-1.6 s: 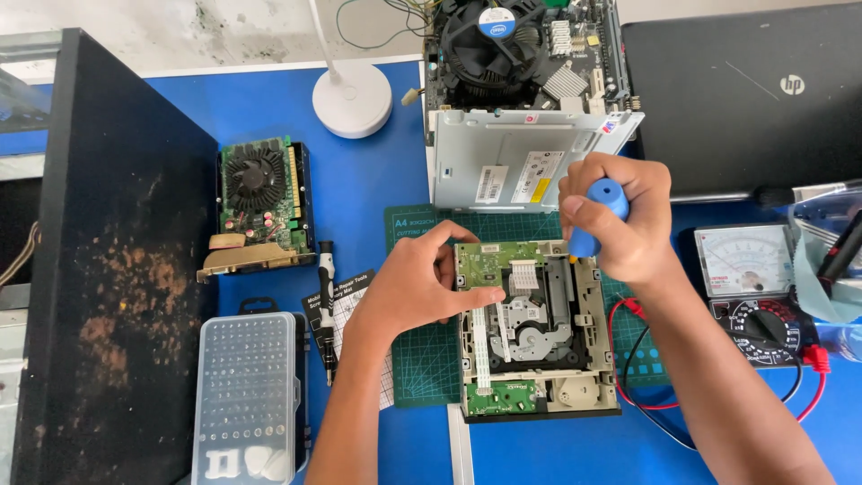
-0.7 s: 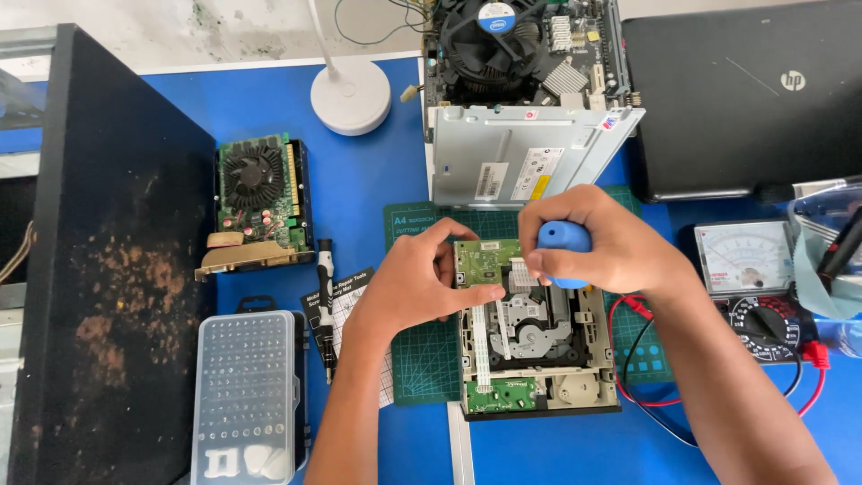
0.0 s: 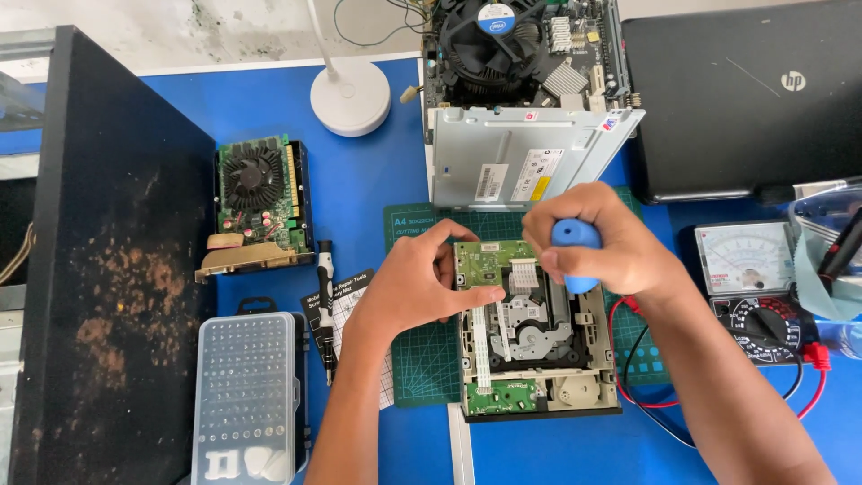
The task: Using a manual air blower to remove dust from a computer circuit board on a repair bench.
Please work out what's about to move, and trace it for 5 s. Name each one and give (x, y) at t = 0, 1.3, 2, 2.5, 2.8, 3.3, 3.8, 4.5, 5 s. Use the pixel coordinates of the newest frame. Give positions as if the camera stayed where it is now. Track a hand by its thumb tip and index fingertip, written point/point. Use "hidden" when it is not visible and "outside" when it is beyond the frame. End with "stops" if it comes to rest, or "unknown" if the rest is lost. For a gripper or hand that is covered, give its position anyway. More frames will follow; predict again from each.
blue rubber air blower with yellow nozzle: (576, 251) (606, 233) (612, 251) (600, 266) (605, 266) (598, 266) (618, 275) (600, 272) (597, 263)
right hand: (539, 260)/(556, 274) (591, 216)/(581, 228) (596, 238)/(592, 256) (581, 270)/(568, 279) (575, 269)/(583, 280) (567, 266)/(578, 282) (604, 290)/(578, 296) (575, 279)/(566, 284) (571, 264)/(564, 272)

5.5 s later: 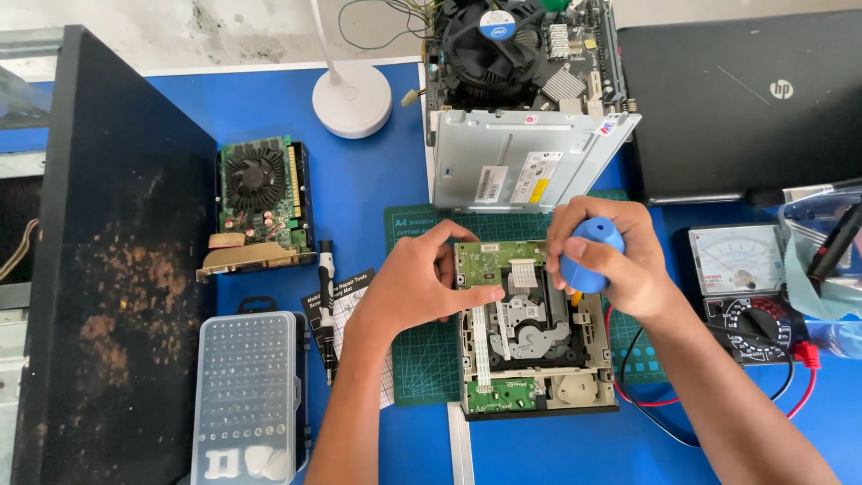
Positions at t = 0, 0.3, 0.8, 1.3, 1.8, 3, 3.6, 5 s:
blue rubber air blower with yellow nozzle: (590, 256) (589, 258) (596, 255) (589, 254) (584, 249) (616, 252) stops
right hand: (565, 244)/(559, 263) (555, 244)/(560, 267) (564, 240)/(580, 270) (557, 239)/(564, 266) (559, 232)/(558, 255) (602, 230)/(604, 257) (607, 232)/(610, 254) (604, 230)/(609, 252)

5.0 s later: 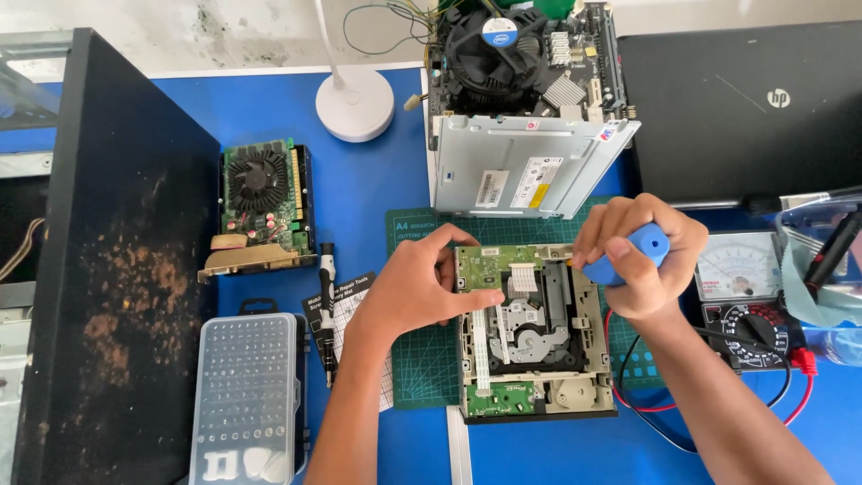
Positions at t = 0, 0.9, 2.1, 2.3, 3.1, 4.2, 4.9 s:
right hand: (604, 235)/(609, 256) (602, 230)/(594, 245) (595, 229)/(631, 260) (603, 221)/(610, 245) (586, 235)/(629, 270) (575, 234)/(597, 263) (580, 227)/(604, 259)

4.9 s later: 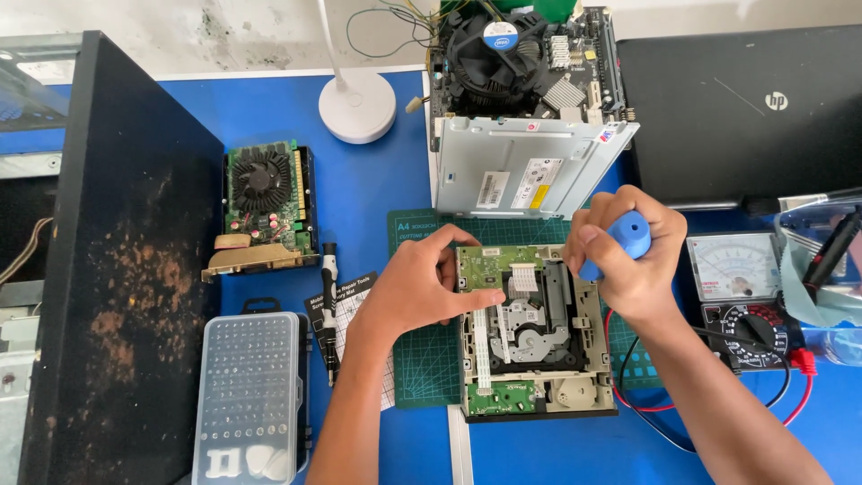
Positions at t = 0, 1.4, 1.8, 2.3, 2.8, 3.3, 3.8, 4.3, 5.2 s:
blue rubber air blower with yellow nozzle: (616, 245) (611, 244) (610, 245) (610, 241) (615, 239) (618, 239) (607, 249) (604, 253) (591, 248)
right hand: (579, 227)/(604, 258) (574, 224)/(590, 250) (573, 224)/(588, 250) (578, 223)/(588, 246) (584, 216)/(600, 247) (582, 218)/(601, 245) (576, 228)/(589, 254) (576, 237)/(597, 263) (576, 230)/(597, 243)

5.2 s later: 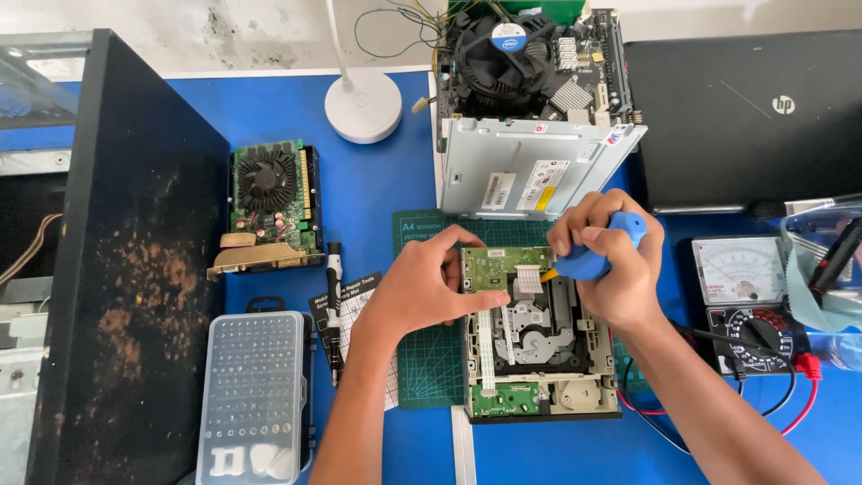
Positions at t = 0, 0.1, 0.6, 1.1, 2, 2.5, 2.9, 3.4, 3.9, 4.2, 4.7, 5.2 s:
blue rubber air blower with yellow nozzle: (597, 251) (597, 250) (606, 240) (608, 242) (591, 272) (583, 269) (587, 278) (590, 275) (583, 266) (579, 273) (581, 273) (574, 262)
right hand: (582, 232)/(603, 245) (586, 230)/(602, 242) (609, 209)/(622, 225) (620, 214)/(614, 225) (592, 241)/(594, 273) (581, 239)/(586, 272) (586, 247)/(597, 283) (589, 244)/(607, 280) (584, 229)/(581, 261) (578, 240)/(575, 269) (580, 240)/(575, 267) (573, 226)/(559, 242)

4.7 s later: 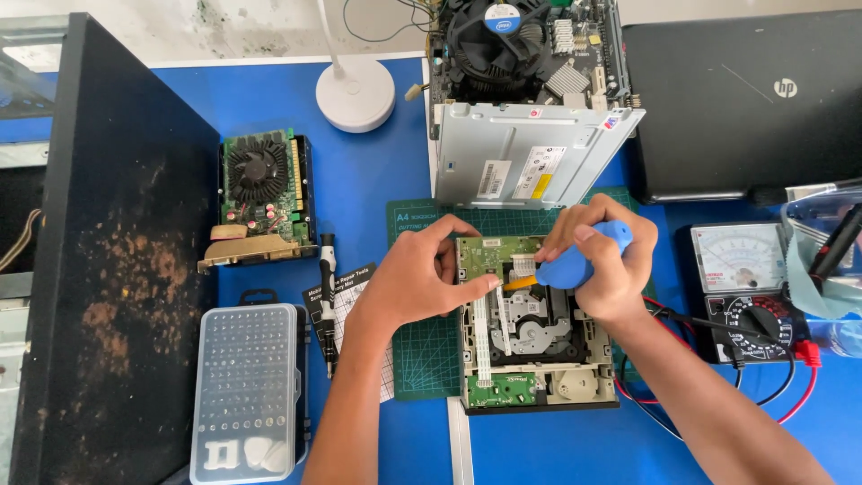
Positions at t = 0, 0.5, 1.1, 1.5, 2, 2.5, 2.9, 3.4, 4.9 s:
blue rubber air blower with yellow nozzle: (578, 261) (570, 251) (574, 249) (571, 245) (573, 246) (575, 248) (579, 245) (572, 255) (584, 244)
right hand: (576, 228)/(571, 255) (569, 214)/(555, 231) (571, 213)/(559, 233) (569, 211)/(559, 228) (568, 208)/(561, 231) (565, 211)/(568, 240) (571, 209)/(578, 235) (558, 222)/(568, 250) (610, 206)/(574, 209)

